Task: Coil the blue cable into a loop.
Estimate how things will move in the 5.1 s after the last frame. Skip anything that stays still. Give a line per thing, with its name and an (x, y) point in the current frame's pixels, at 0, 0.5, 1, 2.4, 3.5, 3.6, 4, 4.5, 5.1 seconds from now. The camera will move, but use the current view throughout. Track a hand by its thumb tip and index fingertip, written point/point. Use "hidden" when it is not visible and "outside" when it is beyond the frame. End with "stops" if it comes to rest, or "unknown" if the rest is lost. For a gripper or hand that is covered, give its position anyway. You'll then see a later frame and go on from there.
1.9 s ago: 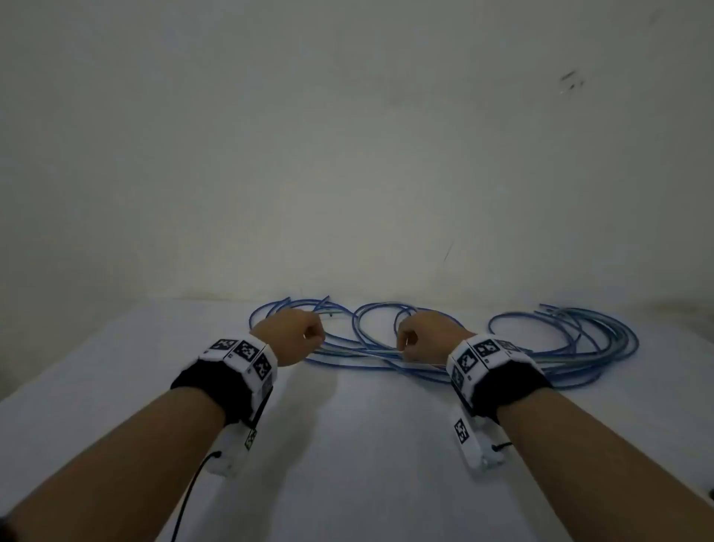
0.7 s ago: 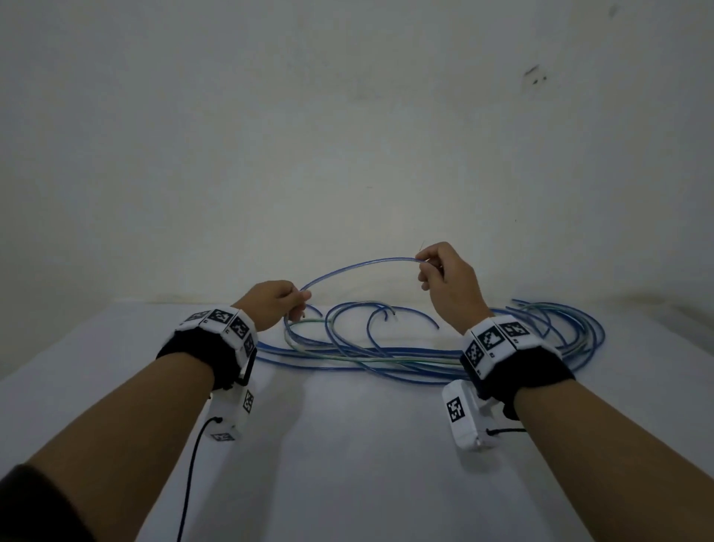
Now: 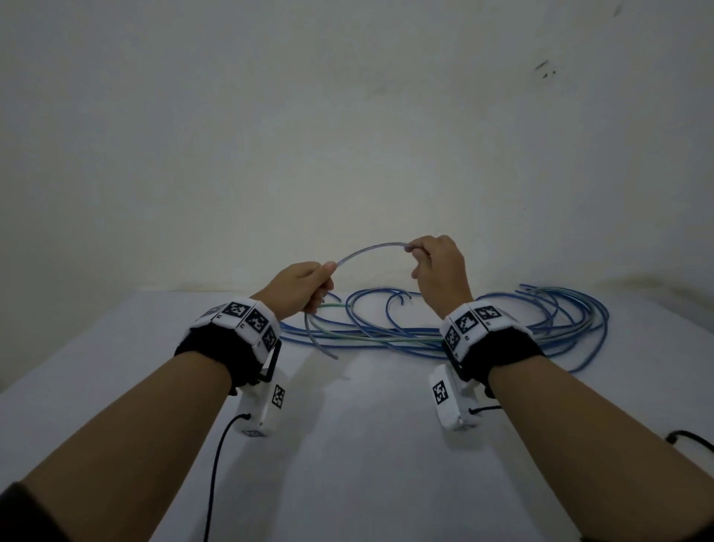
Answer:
blue cable: (368, 248) (345, 221) (341, 240) (365, 270) (331, 247) (323, 243) (311, 239) (325, 262) (355, 293)
left hand: (333, 260)/(329, 287) (308, 254)/(324, 254) (346, 256)/(355, 266) (344, 265)/(341, 288) (297, 235)/(309, 241) (290, 231)/(300, 237) (317, 241)/(330, 249) (330, 272)/(332, 286) (348, 281)/(351, 299)
right hand: (421, 247)/(408, 248) (408, 260)/(402, 264) (383, 308)/(365, 305) (402, 273)/(406, 280) (392, 290)/(379, 286) (397, 293)/(391, 293) (379, 298)/(364, 311) (365, 304)/(372, 295) (376, 287)/(373, 298)

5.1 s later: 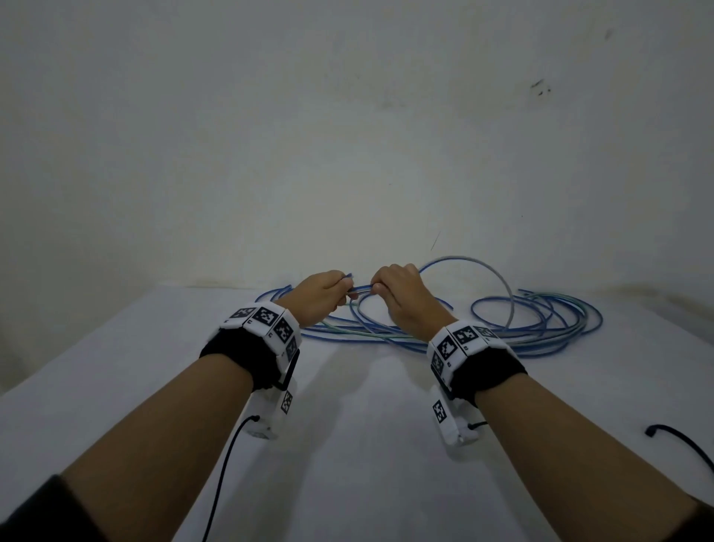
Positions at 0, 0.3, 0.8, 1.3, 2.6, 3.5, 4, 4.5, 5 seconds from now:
blue cable: (357, 287) (357, 291) (340, 297) (343, 292) (335, 299) (307, 246) (287, 236) (309, 279) (317, 289)
left hand: (352, 277)/(353, 293) (351, 280)/(345, 304) (334, 268)/(328, 296) (331, 260)/(335, 289) (321, 275)/(320, 292) (273, 227)/(281, 231) (294, 233)/(303, 239) (309, 269)/(305, 282) (314, 273)/(316, 292)
right hand: (377, 282)/(374, 293) (371, 282)/(370, 295) (377, 284)/(370, 283) (377, 263)/(366, 277) (391, 270)/(393, 270) (371, 287)/(367, 285) (325, 311)/(333, 314) (336, 293)/(343, 288) (335, 288)/(336, 290)

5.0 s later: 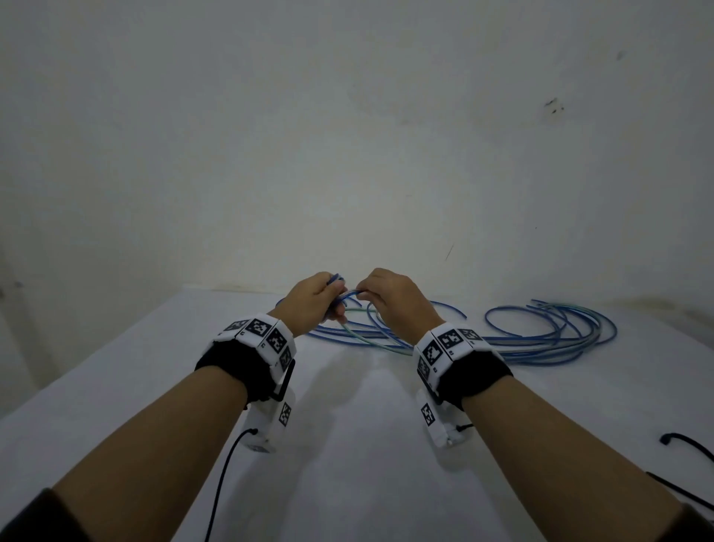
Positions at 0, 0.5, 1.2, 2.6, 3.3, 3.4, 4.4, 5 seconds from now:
blue cable: (341, 293) (337, 293) (333, 306) (312, 274) (317, 290) (316, 294) (302, 291) (443, 310)
left hand: (340, 277)/(341, 295) (335, 274)/(332, 291) (324, 266)/(326, 294) (304, 251)/(321, 257) (310, 256)/(314, 274) (307, 259)/(315, 279) (290, 254)/(298, 278) (438, 264)/(445, 289)
right hand: (359, 292)/(359, 294) (353, 290)/(356, 299) (340, 286)/(346, 285) (329, 301)/(325, 311) (323, 265)/(313, 252) (324, 268)/(314, 258) (311, 254)/(297, 251) (461, 273)/(448, 272)

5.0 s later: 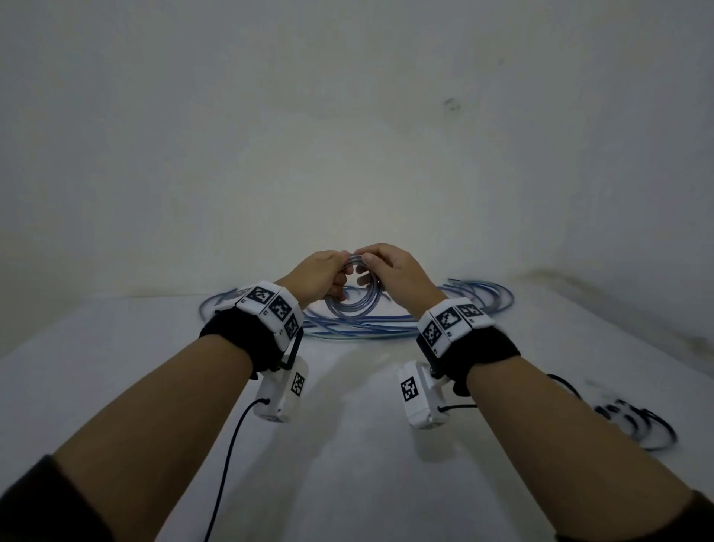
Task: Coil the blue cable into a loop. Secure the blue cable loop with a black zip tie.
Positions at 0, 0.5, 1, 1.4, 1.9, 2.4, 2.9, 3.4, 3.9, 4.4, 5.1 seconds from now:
blue cable: (354, 291) (499, 323) (512, 337) (493, 329) (389, 298) (276, 281) (236, 308) (220, 301) (208, 293) (204, 292) (206, 302)
black zip tie: (567, 384) (567, 384) (560, 389) (535, 349) (411, 268) (305, 259) (269, 257) (249, 251) (239, 240) (237, 248) (241, 257)
left hand: (346, 249)/(351, 270) (493, 283)/(498, 305) (506, 302)/(511, 321) (487, 295)/(494, 314) (374, 265)/(383, 286) (259, 248)/(272, 273) (228, 270)/(229, 287) (210, 259)/(212, 270) (197, 248)/(198, 257) (195, 246)/(199, 248) (199, 253)/(199, 255)
right hand: (367, 255)/(357, 256) (566, 342)/(571, 351) (574, 393)/(603, 399) (552, 354)/(564, 370) (422, 294)/(416, 285) (291, 267)/(284, 274) (254, 264)/(244, 271) (239, 249)/(229, 247) (225, 237)/(216, 249) (223, 242)/(221, 249) (226, 254)/(222, 261)

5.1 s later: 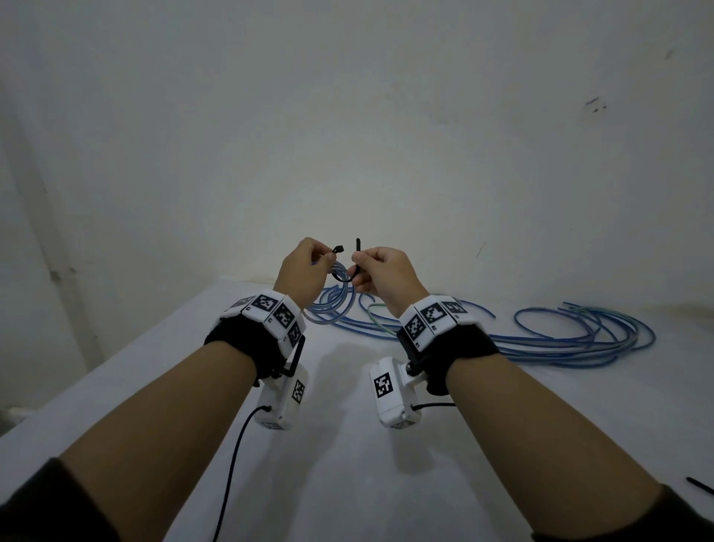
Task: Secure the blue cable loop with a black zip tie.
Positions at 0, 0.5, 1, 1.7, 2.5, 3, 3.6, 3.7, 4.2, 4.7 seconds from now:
blue cable: (331, 297) (332, 303) (329, 303) (334, 308) (333, 311) (337, 310) (336, 310) (335, 310) stops
black zip tie: (357, 257) (357, 269) (344, 270) (350, 281) stops
left hand: (330, 251)/(330, 253) (334, 258)/(334, 260) (323, 254)/(327, 250) (331, 259)/(334, 256) (338, 264)/(339, 264) stops
right hand: (355, 255)/(352, 261) (356, 261)/(354, 267) (342, 266)/(342, 270) (350, 265)/(346, 276) (351, 268)/(349, 269) (354, 269)/(351, 264) (353, 272)/(350, 268) stops

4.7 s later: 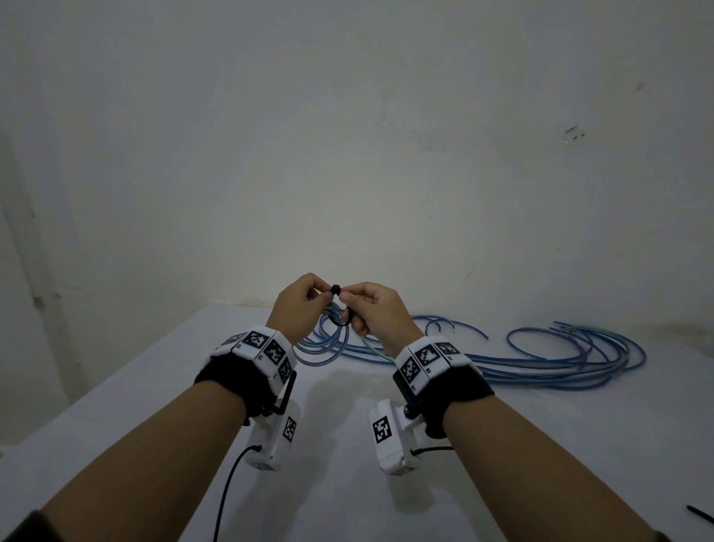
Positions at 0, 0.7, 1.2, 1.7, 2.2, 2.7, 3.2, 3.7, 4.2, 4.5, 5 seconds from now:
blue cable: (321, 339) (324, 340) (329, 340) (323, 334) (326, 341) (325, 341) (321, 342) (286, 321) (254, 329) (230, 336) (220, 360)
black zip tie: (339, 311) (342, 313) (344, 310) (341, 304) (345, 289) (344, 279) (341, 282) (275, 277) (260, 290) (245, 303) (237, 329)
left hand: (330, 291)/(329, 293) (334, 296)/(334, 299) (339, 296)/(342, 299) (332, 299)/(338, 301) (332, 295)/(336, 302) (330, 293)/(331, 301) (328, 296)/(331, 305) (279, 286)/(294, 292) (246, 309)/(243, 301) (218, 325)/(215, 322) (213, 350)/(208, 351)
right hand: (344, 294)/(340, 295) (347, 299)/(344, 297) (349, 294)/(353, 294) (348, 278)/(346, 289) (345, 282)/(349, 285) (335, 285)/(341, 289) (335, 280)/(341, 288) (288, 290)/(283, 304) (269, 309)/(267, 309) (245, 325)/(246, 323) (238, 337)/(241, 344)

